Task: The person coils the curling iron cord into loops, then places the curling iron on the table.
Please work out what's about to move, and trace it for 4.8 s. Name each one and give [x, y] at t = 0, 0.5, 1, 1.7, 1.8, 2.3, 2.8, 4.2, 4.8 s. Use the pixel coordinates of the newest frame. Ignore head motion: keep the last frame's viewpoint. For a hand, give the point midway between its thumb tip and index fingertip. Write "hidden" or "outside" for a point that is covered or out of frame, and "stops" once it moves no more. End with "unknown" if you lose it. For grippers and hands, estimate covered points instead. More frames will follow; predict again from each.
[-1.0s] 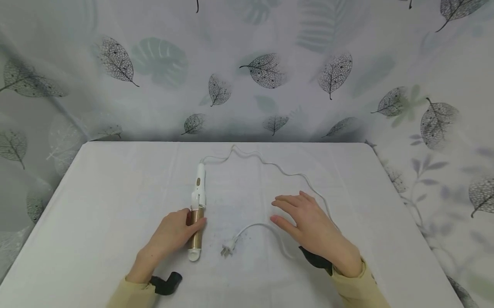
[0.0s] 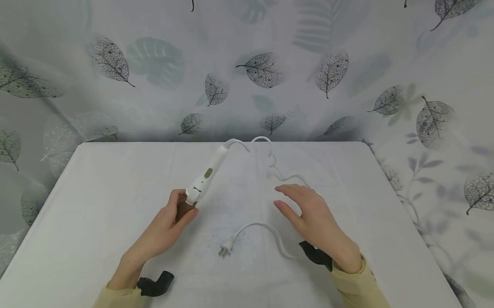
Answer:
white and gold curling iron with cord: [198, 187] [212, 204] [210, 204] [226, 229] [226, 231] [229, 237] [227, 229] [208, 195] [214, 208]
left hand: [197, 204] [205, 216] [200, 217] [215, 238] [215, 240] [211, 248] [216, 240] [192, 215] [200, 222]
right hand: [278, 198] [290, 180] [280, 200] [268, 219] [267, 220] [268, 217] [264, 215] [263, 212] [265, 209]

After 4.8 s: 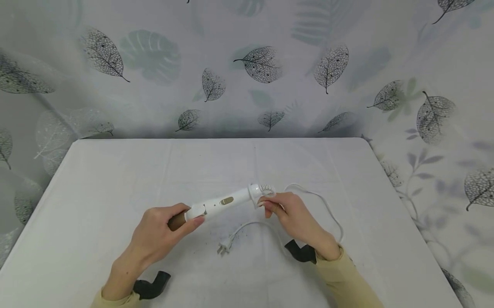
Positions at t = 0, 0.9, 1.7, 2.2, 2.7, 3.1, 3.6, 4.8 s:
white and gold curling iron with cord: [212, 206] [223, 233] [224, 232] [220, 225] [216, 216] [214, 206] [211, 200] [211, 200]
left hand: [198, 221] [205, 246] [206, 245] [208, 236] [203, 228] [199, 222] [194, 220] [193, 221]

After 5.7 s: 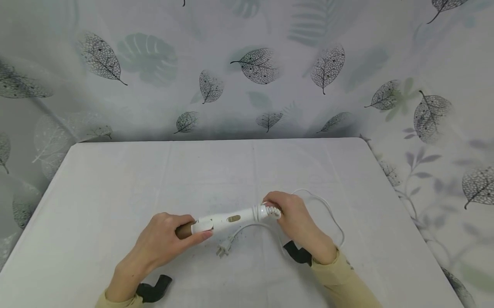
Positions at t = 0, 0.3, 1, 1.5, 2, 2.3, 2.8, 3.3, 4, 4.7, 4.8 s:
white and gold curling iron with cord: [220, 222] [222, 229] [224, 238] [224, 236] [221, 229] [218, 220] [213, 211] [211, 204] [212, 205] [219, 216] [220, 220]
left hand: [204, 234] [204, 242] [203, 252] [204, 252] [205, 244] [200, 236] [196, 229] [192, 223] [198, 223] [205, 230] [206, 232]
right hand: [268, 207] [265, 213] [262, 216] [257, 219] [254, 220] [254, 215] [254, 210] [259, 204] [258, 207] [269, 211] [270, 211]

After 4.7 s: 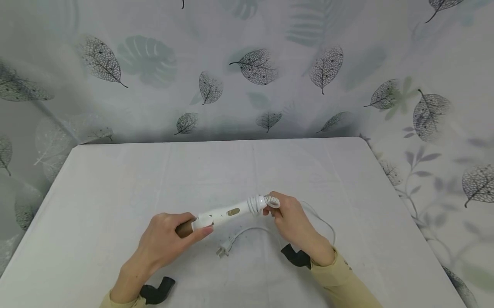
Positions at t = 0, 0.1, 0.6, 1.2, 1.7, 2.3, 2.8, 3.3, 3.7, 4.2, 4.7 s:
white and gold curling iron with cord: [218, 216] [220, 220] [225, 232] [227, 240] [227, 239] [225, 232] [224, 230] [221, 223] [219, 216] [212, 205] [210, 202]
left hand: [205, 230] [206, 232] [204, 246] [207, 253] [206, 254] [210, 245] [207, 244] [204, 238] [202, 232] [195, 225] [193, 224]
right hand: [269, 211] [269, 211] [264, 212] [261, 218] [259, 220] [257, 222] [255, 220] [255, 217] [253, 215] [253, 213] [258, 213]

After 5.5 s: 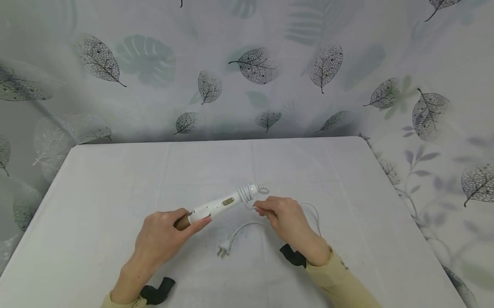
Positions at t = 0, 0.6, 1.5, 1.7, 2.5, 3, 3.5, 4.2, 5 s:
white and gold curling iron with cord: [215, 208] [221, 223] [228, 241] [227, 240] [227, 237] [225, 235] [222, 228] [217, 213] [208, 200]
left hand: [195, 229] [204, 238] [208, 254] [210, 254] [210, 249] [209, 248] [205, 242] [198, 233] [189, 223]
right hand: [260, 210] [266, 212] [264, 217] [262, 217] [259, 219] [255, 222] [251, 224] [252, 216] [258, 208]

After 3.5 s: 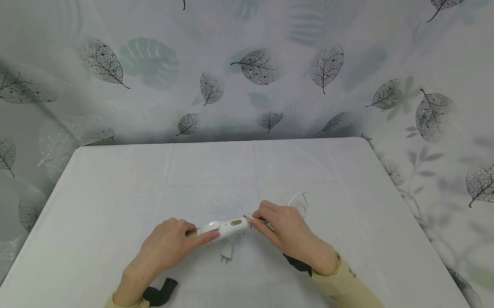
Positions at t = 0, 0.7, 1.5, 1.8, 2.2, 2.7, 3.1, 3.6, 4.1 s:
white and gold curling iron with cord: [224, 228] [219, 213] [210, 200] [210, 199] [210, 199] [211, 200] [211, 202] [217, 209] [224, 225]
left hand: [207, 242] [201, 233] [191, 223] [191, 221] [192, 222] [194, 224] [196, 223] [201, 228] [208, 240]
right hand: [253, 224] [254, 216] [260, 208] [258, 211] [260, 208] [264, 206] [266, 204] [263, 205] [268, 209]

